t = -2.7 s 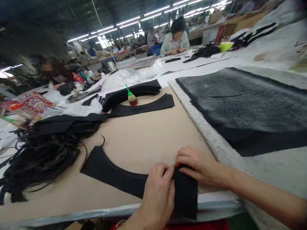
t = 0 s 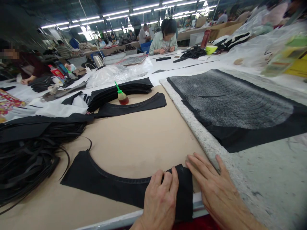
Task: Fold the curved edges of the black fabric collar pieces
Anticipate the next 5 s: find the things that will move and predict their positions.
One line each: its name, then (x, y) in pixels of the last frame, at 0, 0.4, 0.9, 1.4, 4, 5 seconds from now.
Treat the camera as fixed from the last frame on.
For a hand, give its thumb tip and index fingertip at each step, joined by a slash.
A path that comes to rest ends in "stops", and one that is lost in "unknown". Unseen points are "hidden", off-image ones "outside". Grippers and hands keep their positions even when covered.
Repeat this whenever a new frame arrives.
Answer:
black curved fabric collar piece: (130, 191) (134, 191) (139, 185) (144, 185) (129, 111) (129, 111)
black curved fabric collar piece: (266, 134) (266, 134) hidden hidden (274, 122) (289, 125)
left hand: (168, 184)/(175, 168) (168, 189)/(172, 171) (135, 185)/(141, 173) (113, 193)/(115, 173) (143, 127)/(146, 121) (224, 130)/(228, 128)
right hand: (203, 179)/(184, 163) (196, 177)/(177, 161) unknown

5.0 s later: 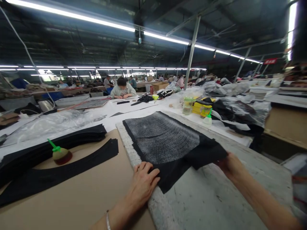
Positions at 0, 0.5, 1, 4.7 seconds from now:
black curved fabric collar piece: (192, 158) (213, 147) (254, 124) hidden
left hand: (158, 176)/(161, 173) (161, 175)/(175, 172) (171, 173)/(172, 165) unknown

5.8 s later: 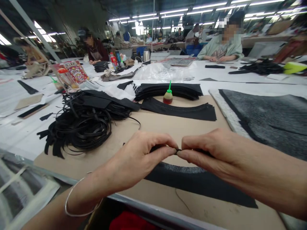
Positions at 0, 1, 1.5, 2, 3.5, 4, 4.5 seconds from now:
black curved fabric collar piece: (189, 180) (182, 179) (181, 179) (180, 179) (177, 175) (174, 174) (179, 175)
thin black fabric strip: (178, 151) (180, 170) (179, 170) (179, 170) (175, 171) (172, 168) (177, 170)
left hand: (174, 150)/(181, 151) (167, 166)/(168, 169) (168, 166)/(169, 168) (167, 166)/(169, 169) (181, 179)/(188, 175) (177, 179)/(193, 173) (182, 179)/(195, 174)
right hand: (176, 154)/(185, 165) (191, 170)/(194, 181) (192, 169)/(194, 180) (191, 170)/(195, 180) (201, 171)/(207, 174) (211, 168)/(215, 174) (219, 167)/(223, 166)

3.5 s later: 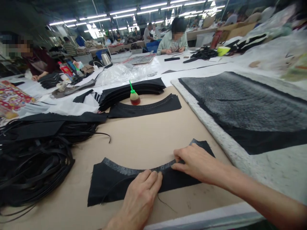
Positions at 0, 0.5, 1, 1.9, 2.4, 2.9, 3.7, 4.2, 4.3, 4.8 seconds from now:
black curved fabric collar piece: (153, 180) (150, 180) (156, 178) (157, 177) (160, 180) (152, 182) (155, 179) (151, 180) (151, 179) (146, 179)
thin black fabric strip: (151, 176) (148, 175) (154, 174) (155, 174) (158, 174) (149, 177) (152, 177) (147, 177) (147, 176) (142, 175)
left hand: (156, 184)/(163, 174) (154, 185)/(168, 170) (160, 181)/(171, 170) (166, 180)/(171, 171) (170, 185)/(171, 171) (139, 185)/(146, 180) (122, 173)/(123, 172) (124, 172)/(120, 168) (124, 172)/(119, 167) (105, 168)/(106, 167)
right hand: (175, 164)/(180, 165) (183, 157)/(187, 161) (189, 152)/(192, 150) (195, 147)/(195, 147) (195, 147)/(194, 147) (156, 178)/(151, 179) (164, 180)/(147, 177) (155, 181)/(139, 180) (149, 183)/(130, 179) (143, 182)/(124, 178)

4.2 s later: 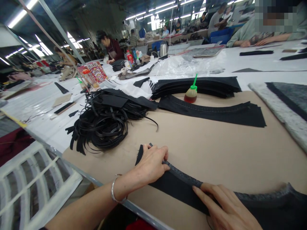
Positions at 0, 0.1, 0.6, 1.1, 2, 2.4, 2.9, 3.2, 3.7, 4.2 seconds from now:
black curved fabric collar piece: (209, 198) (209, 198) (199, 192) (198, 190) (190, 184) (188, 183) (191, 186) (191, 186) (189, 184) (187, 182)
thin black fabric strip: (201, 190) (202, 189) (194, 184) (193, 182) hidden hidden hidden hidden hidden hidden
left hand: (169, 167)/(166, 161) (170, 167)/(166, 160) (153, 154)/(155, 153) (153, 153)/(156, 152) (144, 155)/(153, 151) (145, 158)/(153, 154) (150, 150)/(156, 146) (151, 150)/(153, 149) (147, 148)/(152, 151) (140, 143)/(150, 148)
right hand: (215, 203)/(191, 187) (203, 199)/(179, 180) (191, 191)/(170, 174) (192, 192)/(170, 172) (169, 179)/(157, 160) (168, 179)/(157, 159) (157, 158)/(157, 151) (157, 155)/(156, 155) (160, 163)/(153, 157) (160, 165)/(152, 151)

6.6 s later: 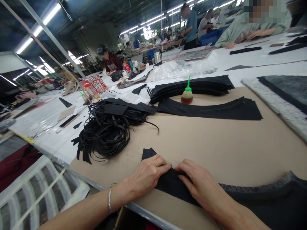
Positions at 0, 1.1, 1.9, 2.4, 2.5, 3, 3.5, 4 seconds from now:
black curved fabric collar piece: (218, 197) (222, 202) (225, 222) (223, 223) (224, 223) (230, 229) outside outside
left hand: (166, 170)/(173, 168) (168, 180)/(180, 171) (176, 184)/(188, 182) (179, 185)/(189, 191) (181, 186)/(190, 192) (180, 196)/(195, 193) (194, 201)/(208, 200) (199, 211)/(210, 205)
right hand: (182, 174)/(176, 176) (189, 183)/(179, 181) (192, 191)/(188, 187) (198, 196)/(194, 198) (199, 196)/(195, 200) (208, 206)/(200, 207) (210, 206)/(207, 207) (225, 214)/(218, 218)

